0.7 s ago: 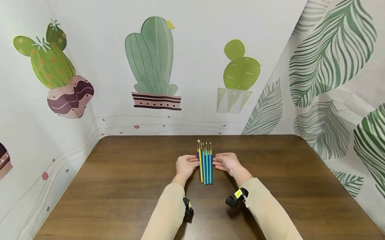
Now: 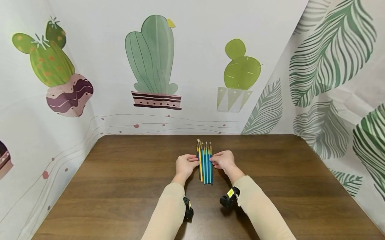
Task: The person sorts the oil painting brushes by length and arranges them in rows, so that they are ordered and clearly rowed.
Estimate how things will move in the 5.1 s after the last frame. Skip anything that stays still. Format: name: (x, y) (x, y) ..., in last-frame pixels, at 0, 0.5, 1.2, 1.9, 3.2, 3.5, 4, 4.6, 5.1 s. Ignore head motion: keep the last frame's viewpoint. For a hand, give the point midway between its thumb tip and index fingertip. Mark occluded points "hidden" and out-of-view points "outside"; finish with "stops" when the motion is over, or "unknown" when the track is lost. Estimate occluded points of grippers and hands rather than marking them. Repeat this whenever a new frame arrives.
dark blue paintbrush: (212, 165) (212, 165) (221, 161) (231, 158) (247, 150) stops
right hand: (211, 158) (213, 158) (221, 154) (232, 150) (248, 144) stops

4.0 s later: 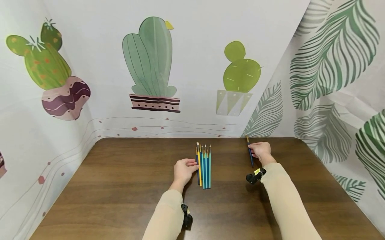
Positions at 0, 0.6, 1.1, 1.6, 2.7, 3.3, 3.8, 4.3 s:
right hand: (250, 146) (251, 146) (251, 145) (249, 142) (221, 152) (213, 158) stops

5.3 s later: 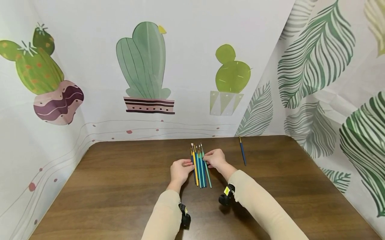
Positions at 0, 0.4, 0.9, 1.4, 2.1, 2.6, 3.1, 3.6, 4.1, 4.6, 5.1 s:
mint green paintbrush: (206, 166) (212, 165) (220, 167) (228, 167) (243, 174) (251, 181) (257, 190) (260, 194) (259, 195) (257, 191) (252, 182)
right hand: (205, 158) (210, 158) (219, 158) (228, 159) (241, 164) (249, 172) (253, 180) (256, 183) (255, 184) (252, 176) (242, 163)

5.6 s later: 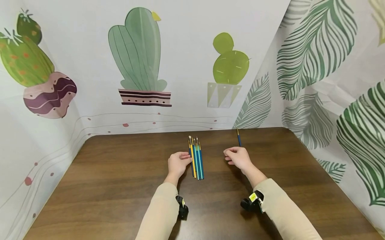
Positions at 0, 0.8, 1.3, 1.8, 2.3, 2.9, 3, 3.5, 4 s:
dark blue paintbrush: (202, 161) (202, 161) (202, 161) (202, 161) (201, 161) (203, 162) (203, 162) (209, 160) (219, 157)
right hand: (227, 152) (211, 150) (207, 151) (205, 152) (200, 155) (200, 155) (201, 155) (208, 153) (218, 150)

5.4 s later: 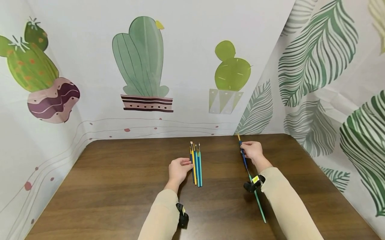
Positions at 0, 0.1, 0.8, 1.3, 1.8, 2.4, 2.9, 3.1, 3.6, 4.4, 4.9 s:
right hand: (243, 145) (244, 144) (245, 144) (245, 144) (245, 144) (243, 144) (238, 146) (233, 147) (218, 153) (202, 159) (201, 158)

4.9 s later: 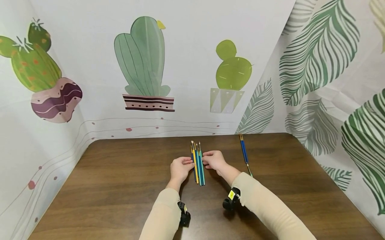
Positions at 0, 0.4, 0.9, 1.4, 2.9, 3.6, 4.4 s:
mint green paintbrush: (202, 163) (202, 163) (203, 166) (211, 161) (240, 155) (245, 151) (248, 152)
right hand: (203, 157) (202, 157) (200, 159) (209, 155) (239, 147) (245, 145) (248, 146)

